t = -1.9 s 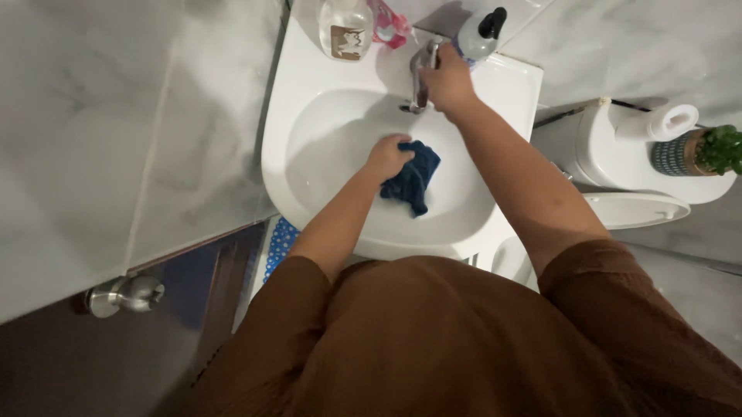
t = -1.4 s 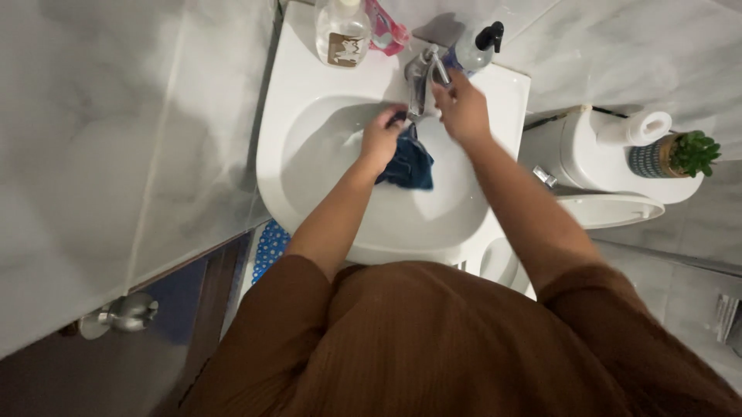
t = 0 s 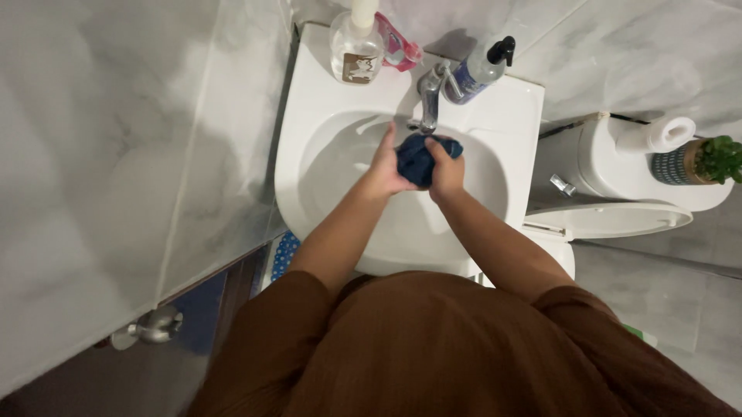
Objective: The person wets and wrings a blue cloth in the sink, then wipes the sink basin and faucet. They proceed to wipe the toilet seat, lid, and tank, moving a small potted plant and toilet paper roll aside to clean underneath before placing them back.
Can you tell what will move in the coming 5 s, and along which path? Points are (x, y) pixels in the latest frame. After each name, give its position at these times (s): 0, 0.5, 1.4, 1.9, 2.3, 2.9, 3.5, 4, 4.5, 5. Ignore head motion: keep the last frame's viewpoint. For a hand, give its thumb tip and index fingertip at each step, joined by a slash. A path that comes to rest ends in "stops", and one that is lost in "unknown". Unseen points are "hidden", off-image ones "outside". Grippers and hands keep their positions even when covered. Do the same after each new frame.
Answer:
blue cloth: (420, 160) (426, 163) (388, 161) (386, 175) (407, 182) (420, 189) (408, 182) (465, 201) (602, 255) (677, 280)
chrome faucet lever: (451, 80) (451, 80) (443, 80) (420, 65) stops
left hand: (393, 122)/(420, 145) (420, 147)/(408, 154) (370, 141)/(366, 148) (370, 152)/(376, 161) (395, 141)/(415, 163) (423, 174)/(413, 182) (412, 161)/(407, 164) (460, 200)/(455, 180) (645, 272)/(671, 255) (685, 271)/(722, 268)
right hand: (428, 133)/(436, 139) (431, 137)/(429, 148) (439, 103)/(452, 89) (402, 126)/(418, 105) (397, 171)/(405, 164) (431, 159)/(424, 176) (427, 152)/(411, 164) (507, 193)/(494, 199) (566, 268)/(598, 229) (669, 288)/(678, 280)

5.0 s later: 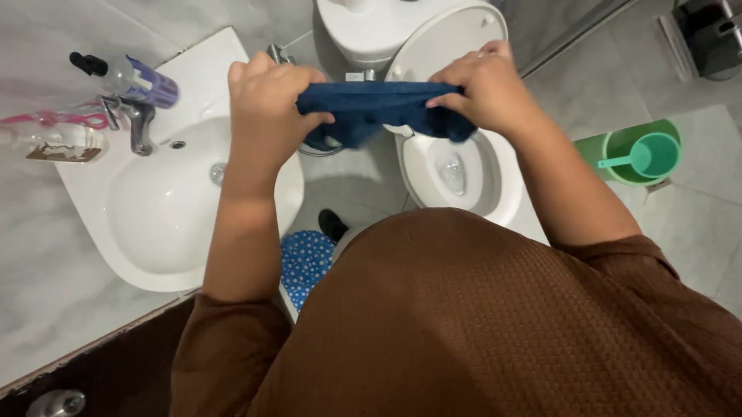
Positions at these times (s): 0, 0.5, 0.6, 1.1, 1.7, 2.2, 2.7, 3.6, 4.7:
blue cloth: (380, 110) (406, 126) (405, 125) (432, 104) (447, 112) (464, 152) (468, 129) (438, 107) (421, 126)
left hand: (335, 110)/(325, 88) (346, 137)/(313, 109) (345, 139)/(318, 108) (324, 71)/(311, 62) (411, 94)/(388, 87) (440, 168)/(434, 126) (386, 114)/(410, 106) (386, 134)/(381, 129) (408, 119)/(405, 111)
right hand: (432, 107)/(433, 92) (488, 108)/(495, 95) (490, 101)/(492, 90) (514, 134)/(524, 109) (486, 85)/(486, 81) (484, 150)/(471, 128) (542, 102)/(522, 70) (502, 149)/(503, 101) (435, 129)/(452, 116)

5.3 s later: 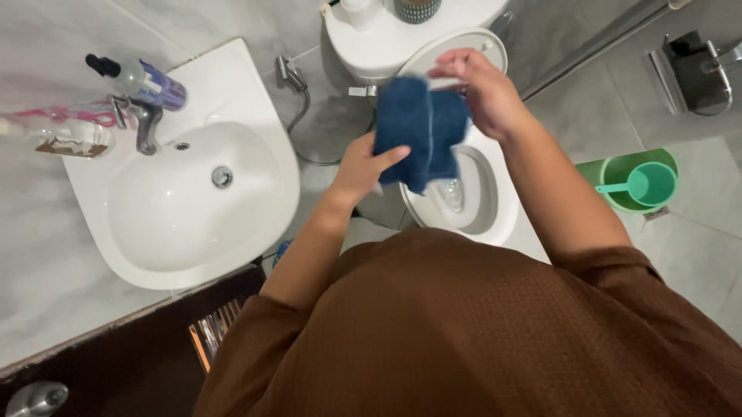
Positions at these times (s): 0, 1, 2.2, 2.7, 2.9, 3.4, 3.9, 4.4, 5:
blue cloth: (420, 131) (380, 142) (432, 153) (473, 117) (492, 121) (526, 197) (562, 201) (615, 231) (580, 191)
white toilet lid: (454, 60) (488, 151) (469, 185) stops
white air freshener container: (361, 10) (361, 10) (361, 10) (361, 10) (361, 10) (353, 0) (457, 134) (475, 177) (476, 185)
left hand: (403, 155)/(403, 146) (372, 162)/(361, 169) (428, 169)/(420, 163) (414, 74)/(394, 59) (380, 31)/(337, 12) (368, 13)/outside (458, 152)/(455, 113) (467, 193)/(475, 164) (469, 76)/(435, 41)
right hand: (453, 78)/(446, 64) (514, 198)/(516, 188) (450, 184)/(447, 181) (465, 123)/(470, 134) (484, 129)/(495, 127) (527, 200)/(534, 199) (543, 197)/(555, 210) (595, 238)/(604, 248) (565, 200)/(572, 207)

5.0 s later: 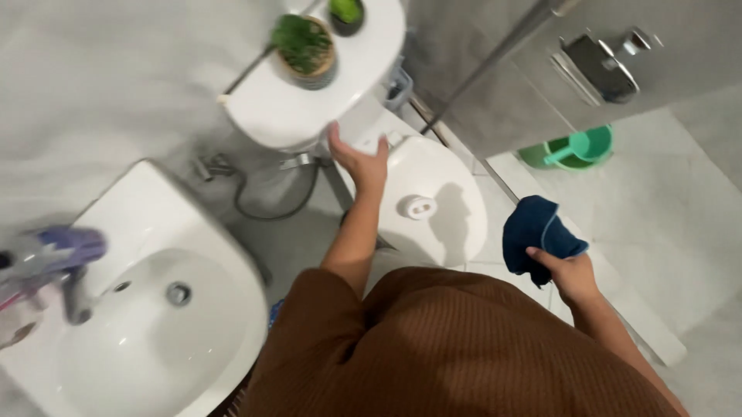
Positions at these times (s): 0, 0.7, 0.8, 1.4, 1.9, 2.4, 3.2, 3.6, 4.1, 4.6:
blue cloth: (537, 237) (543, 263) (545, 263) (585, 285) (594, 288) (578, 279) (586, 297) (568, 297) (584, 307) (597, 307)
succulent in patterned pot: (305, 51) (333, 74) (336, 77) (476, 259) (480, 232) (476, 236) (501, 260) stops
small succulent in dark pot: (345, 12) (345, 12) (345, 12) (345, 12) (345, 12) (345, 12) (345, 12) (345, 12) (436, 119) (474, 204)
left hand: (387, 140)/(338, 124) (371, 93)/(306, 70) (373, 100)/(310, 73) (474, 284)/(466, 238) (477, 254)/(469, 218) (467, 248)/(458, 222) (441, 175)/(435, 174) (438, 84)/(376, 53) (460, 139)/(445, 102) (470, 214)/(480, 192)
right hand: (525, 252)/(534, 256) (521, 267)/(541, 264) (523, 266)/(544, 263) (564, 294)/(581, 289) (580, 303)/(589, 303) (563, 295)/(573, 295) (567, 309)/(578, 308) (563, 309)/(566, 312) (574, 318)/(579, 316) (582, 318)/(589, 326)

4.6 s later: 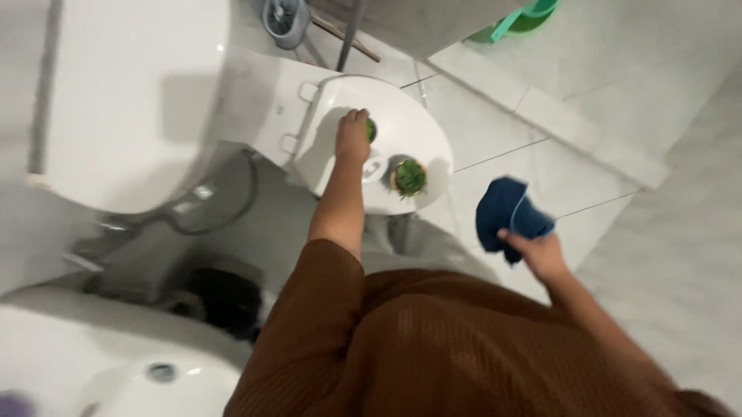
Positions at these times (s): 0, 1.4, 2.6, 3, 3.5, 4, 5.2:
blue cloth: (508, 215) (358, 124) (134, 145) (137, 82) (182, 25) (124, 152) (126, 152)
small succulent in dark pot: (368, 130) (366, 151) stops
left hand: (365, 145)/(366, 115) (148, 208)/(127, 203) (100, 195)/(70, 205) (106, 192)/(47, 211) (144, 166)/(64, 194) (134, 172)/(44, 199) (135, 184)/(47, 201)
right hand: (494, 235)/(505, 238) (365, 163)/(370, 138) (155, 169)/(86, 93) (145, 100)/(90, 18) (197, 40)/outside (149, 192)/(96, 157) (164, 197)/(110, 170)

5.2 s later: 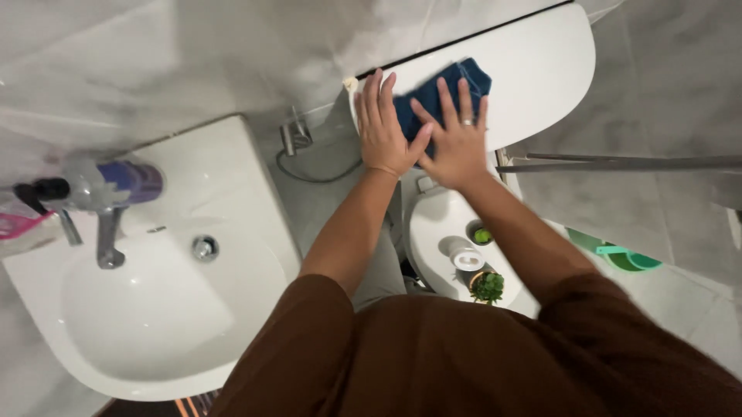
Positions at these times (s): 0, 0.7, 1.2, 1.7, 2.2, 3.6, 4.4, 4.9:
blue cloth: (441, 102) (445, 101) (538, 49) (501, 85) (470, 117) (441, 187) (402, 200) (404, 203)
left hand: (432, 122)/(389, 77) (436, 125)/(393, 80) (434, 124)/(392, 81) (431, 125)/(394, 80) (435, 125)/(398, 82) (445, 130)/(426, 94) unknown
right hand: (415, 141)/(416, 98) (420, 136)/(426, 93) (503, 63)/(546, 27) (482, 108)/(502, 64) (447, 136)/(470, 97) (443, 198)/(461, 183) (386, 199)/(384, 194) (388, 199)/(392, 192)

